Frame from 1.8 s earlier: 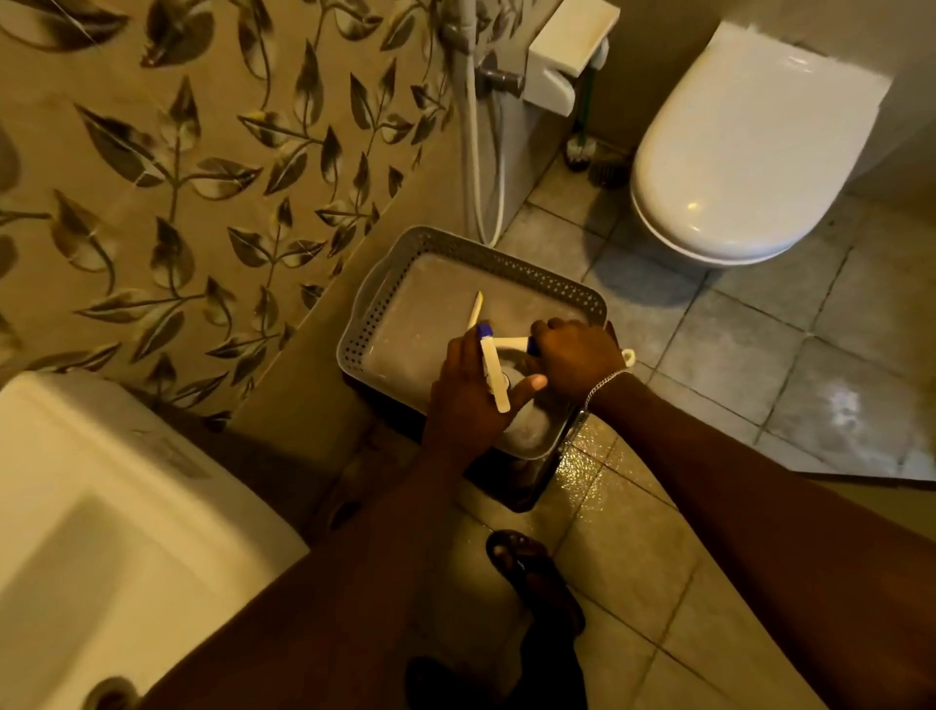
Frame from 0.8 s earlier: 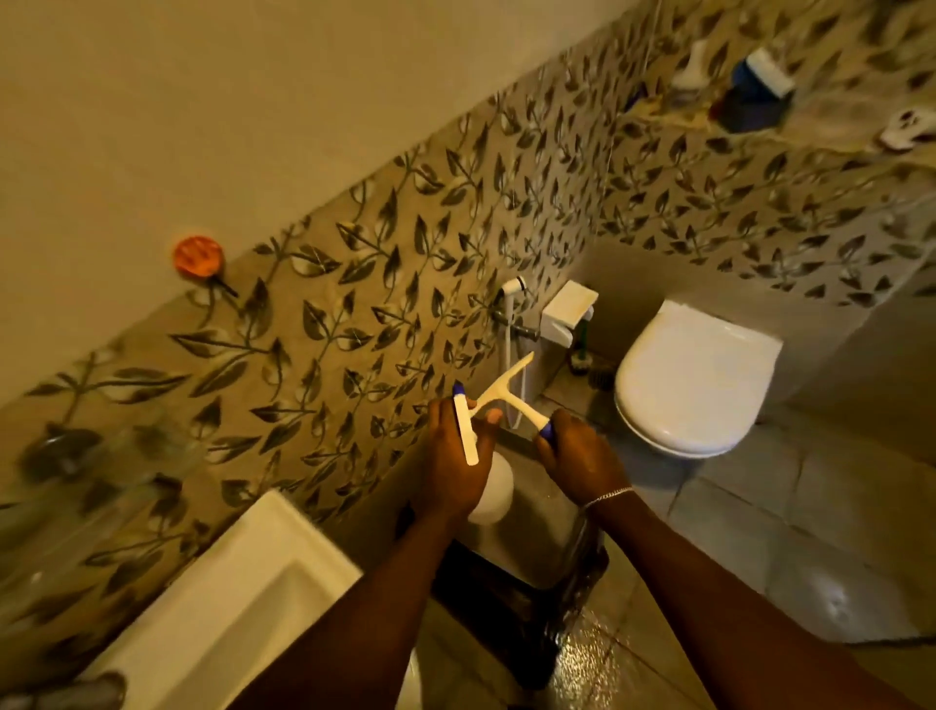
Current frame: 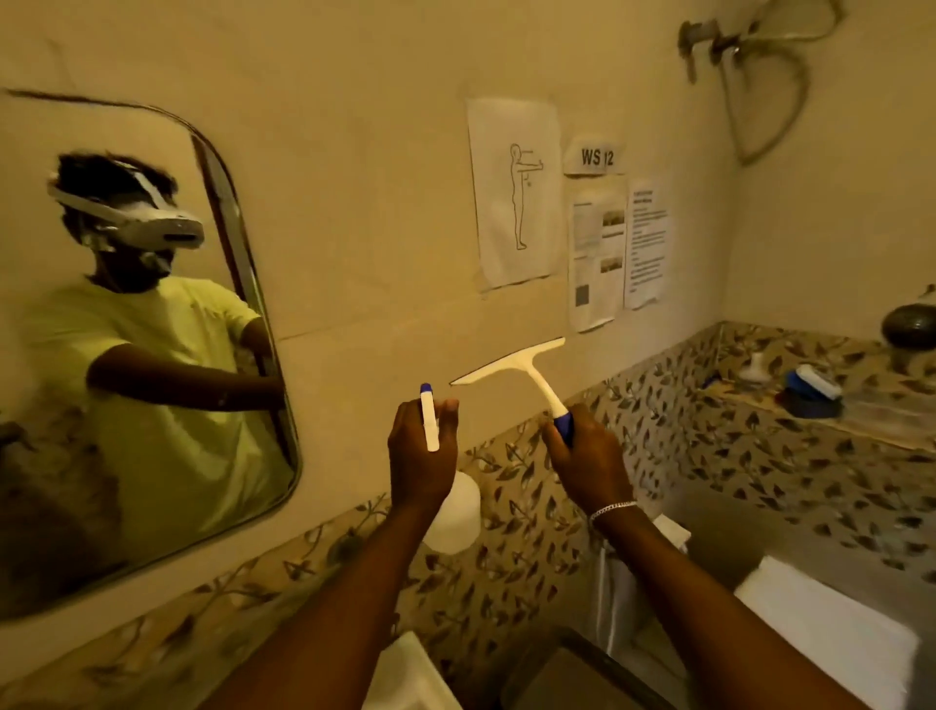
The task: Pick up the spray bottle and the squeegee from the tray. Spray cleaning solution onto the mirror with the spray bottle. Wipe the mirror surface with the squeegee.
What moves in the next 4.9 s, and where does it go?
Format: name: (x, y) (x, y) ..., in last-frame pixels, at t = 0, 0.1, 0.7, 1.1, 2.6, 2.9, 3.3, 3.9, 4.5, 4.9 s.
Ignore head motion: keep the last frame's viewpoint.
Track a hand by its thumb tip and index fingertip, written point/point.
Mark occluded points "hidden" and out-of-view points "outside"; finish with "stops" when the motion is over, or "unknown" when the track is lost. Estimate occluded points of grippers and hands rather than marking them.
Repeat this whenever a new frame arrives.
white spray bottle with blue nozzle: (446, 487) (417, 474) (78, 472) outside outside outside outside outside (168, 489) (225, 544)
white squeegee with blue grip: (546, 388) (520, 365) (264, 260) (172, 249) outside outside outside (157, 634) (339, 522) (376, 531)
left hand: (449, 401)/(441, 414) (416, 382)/(410, 392) (29, 316)/(42, 326) outside outside outside outside outside (148, 359)/(157, 380) (212, 424)/(220, 456)
right hand: (543, 423)/(558, 433) (514, 396)/(533, 411) (278, 298)/(280, 325) (192, 292)/(193, 318) outside outside outside (144, 698)/(170, 641) (331, 562)/(345, 533) (371, 561)/(381, 534)

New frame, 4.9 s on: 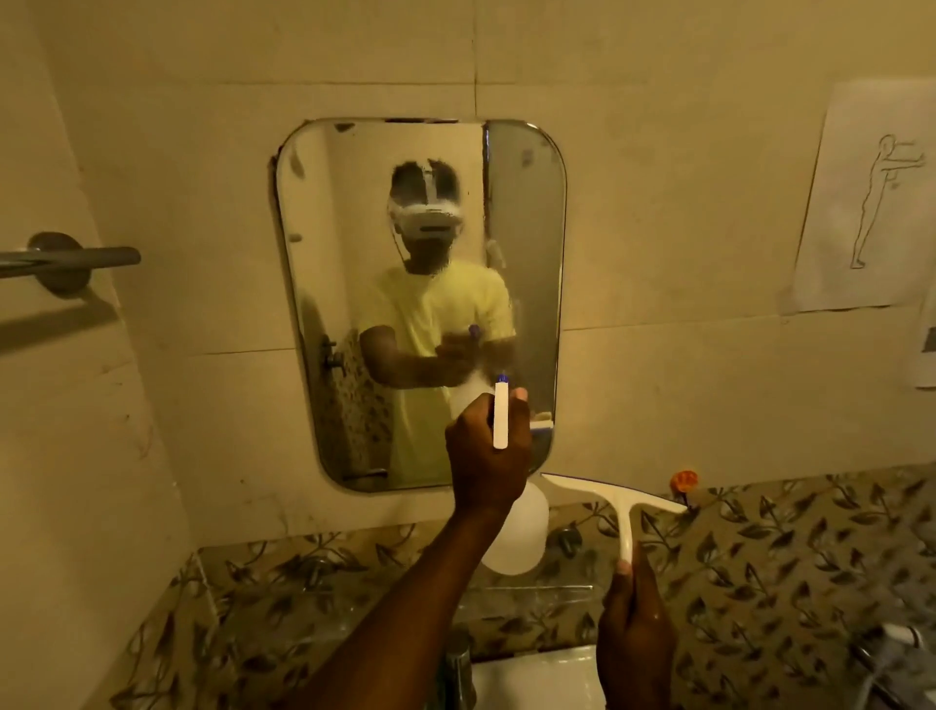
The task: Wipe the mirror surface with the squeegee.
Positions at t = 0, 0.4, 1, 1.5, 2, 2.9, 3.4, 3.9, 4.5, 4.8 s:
white spray bottle with blue nozzle: (513, 493) (517, 564) (487, 616) (452, 593) (425, 577) (397, 577) (375, 568) (440, 496) (485, 591) (426, 511)
white squeegee with blue grip: (626, 534) (639, 539) (588, 338) (529, 155) (527, 372) (436, 151) (435, 418) (538, 537) (611, 556) (595, 558)
left hand: (518, 389)/(516, 417) (523, 456)/(522, 475) (493, 510)/(491, 525) (457, 496)/(457, 508) (435, 477)/(435, 491) (412, 476)/(413, 487) (388, 466)/(390, 482) (450, 396)/(448, 408) (495, 485)/(498, 503) (431, 415)/(432, 432)
right hand: (620, 562)/(625, 538) (644, 572)/(646, 543) (592, 373)/(606, 329) (527, 172)/(540, 129) (525, 412)/(539, 369) (435, 173)/(451, 121) (427, 466)/(443, 414) (530, 565)/(525, 536) (605, 573)/(613, 555) (589, 582)/(591, 566)

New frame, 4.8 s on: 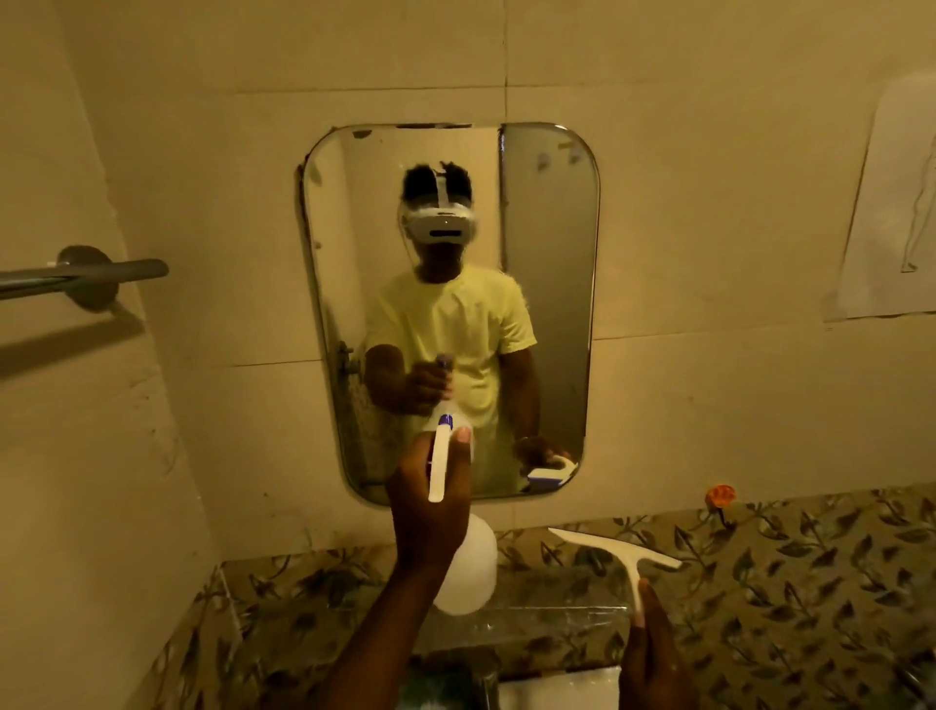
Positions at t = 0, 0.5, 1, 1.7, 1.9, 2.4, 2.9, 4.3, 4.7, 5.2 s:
white spray bottle with blue nozzle: (461, 536) (435, 627) (423, 585) (419, 571) (420, 572) (385, 605) (364, 599) (324, 583) (322, 569) (341, 599)
white squeegee with blue grip: (635, 584) (611, 568) (590, 207) (544, 202) (544, 347) (555, 513) (464, 164) (431, 183) (350, 250) (494, 600)
left hand: (464, 434)/(464, 451) (450, 506)/(451, 544) (434, 480)/(437, 489) (426, 469)/(428, 474) (430, 467)/(434, 475) (397, 495)/(402, 512) (376, 484)/(382, 507) (340, 466)/(345, 493) (336, 460)/(341, 479) (360, 488)/(363, 504)
right hand: (630, 611)/(630, 593) (611, 596)/(616, 560) (595, 242)/(607, 201) (538, 227)/(564, 180) (541, 380)/(558, 333) (549, 541)/(559, 497) (448, 209)/(479, 140) (420, 218)/(450, 164) (355, 304)/(366, 239) (520, 596)/(519, 574)

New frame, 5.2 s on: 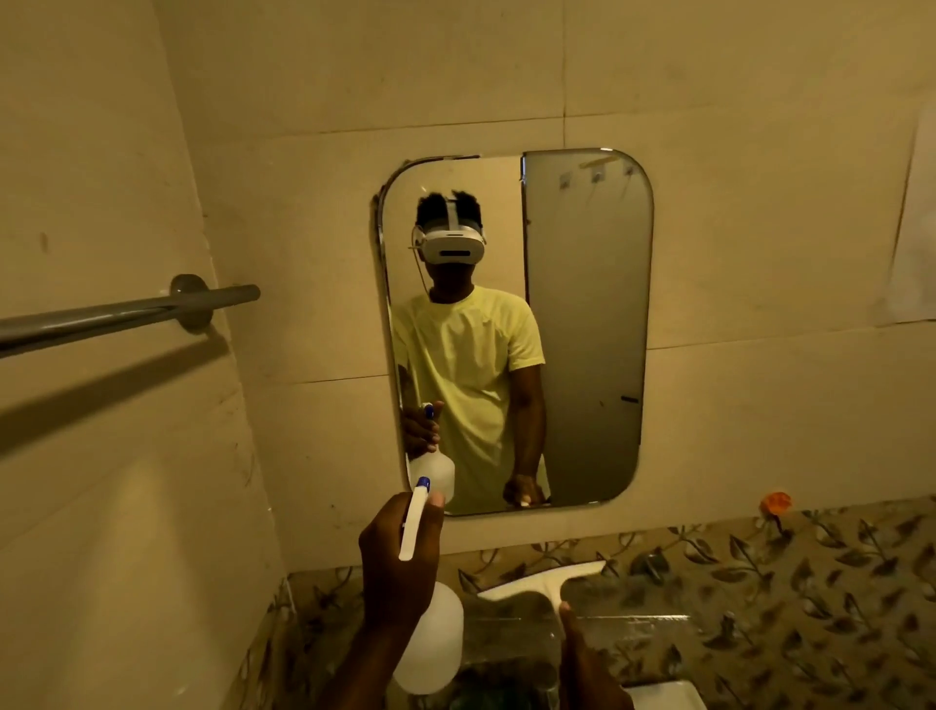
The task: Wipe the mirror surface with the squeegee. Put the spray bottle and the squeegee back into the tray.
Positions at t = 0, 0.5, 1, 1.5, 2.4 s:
white spray bottle with blue nozzle: (427, 602) (583, 628) (795, 705) outside outside
white squeegee with blue grip: (559, 608) (688, 588) (906, 693) outside outside
left hand: (438, 494)/(438, 510) (607, 528)/(595, 534) (844, 658)/(782, 612) outside outside
right hand: (585, 602)/(580, 581) (696, 627)/(695, 590) outside/(903, 695) outside outside

